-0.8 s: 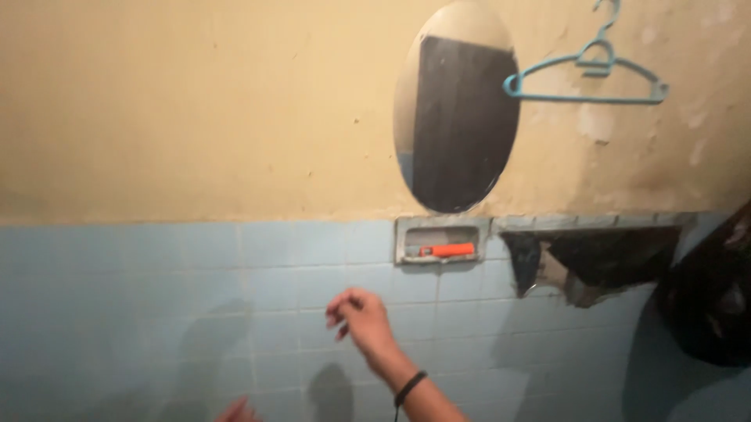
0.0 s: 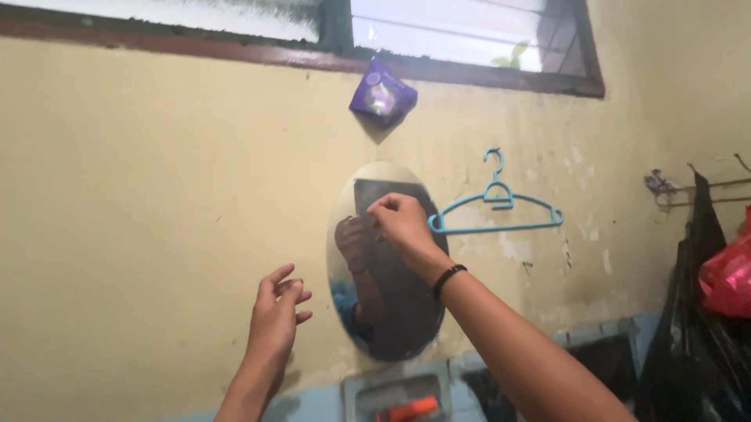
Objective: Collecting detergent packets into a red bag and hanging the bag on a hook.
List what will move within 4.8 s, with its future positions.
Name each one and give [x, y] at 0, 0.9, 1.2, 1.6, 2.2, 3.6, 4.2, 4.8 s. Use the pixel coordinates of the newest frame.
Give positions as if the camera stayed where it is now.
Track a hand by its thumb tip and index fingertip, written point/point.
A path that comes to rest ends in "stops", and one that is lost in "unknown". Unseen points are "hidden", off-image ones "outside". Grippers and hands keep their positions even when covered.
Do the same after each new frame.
purple sachet packet: [381, 95] [381, 95] [376, 101] [387, 78] [416, 37] [321, 405] [357, 399] outside
left hand: [295, 284]/[291, 269] [346, 167]/[323, 145] [362, 170]/[343, 145] [366, 162]/[353, 126] [361, 162]/[347, 129] outside/[303, 416] unknown
right hand: [372, 208]/[370, 214] [355, 132]/[398, 98] [361, 135]/[382, 92] [391, 100]/[395, 86] [416, 64]/[423, 42] [305, 392]/[311, 389] [350, 410]/[347, 399] outside

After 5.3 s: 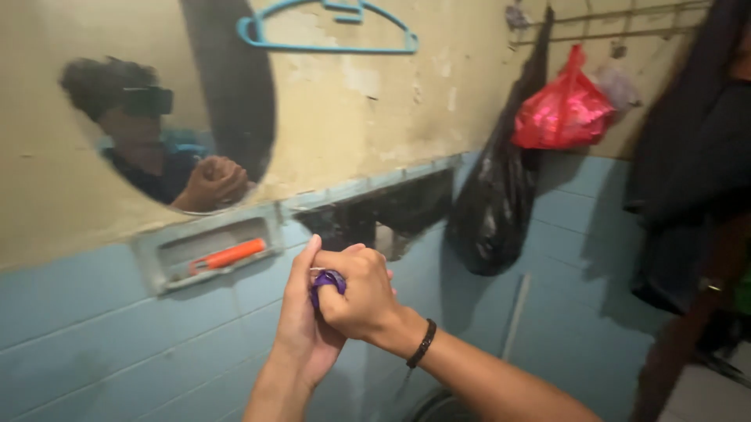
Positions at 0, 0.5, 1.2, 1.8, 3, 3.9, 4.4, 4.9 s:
purple sachet packet: [327, 287] [547, 355] outside outside outside outside outside hidden
left hand: [312, 239]/[365, 247] [536, 307]/[558, 316] outside outside outside outside unknown
right hand: [328, 280]/[313, 277] [540, 352]/[541, 307] outside outside outside outside unknown

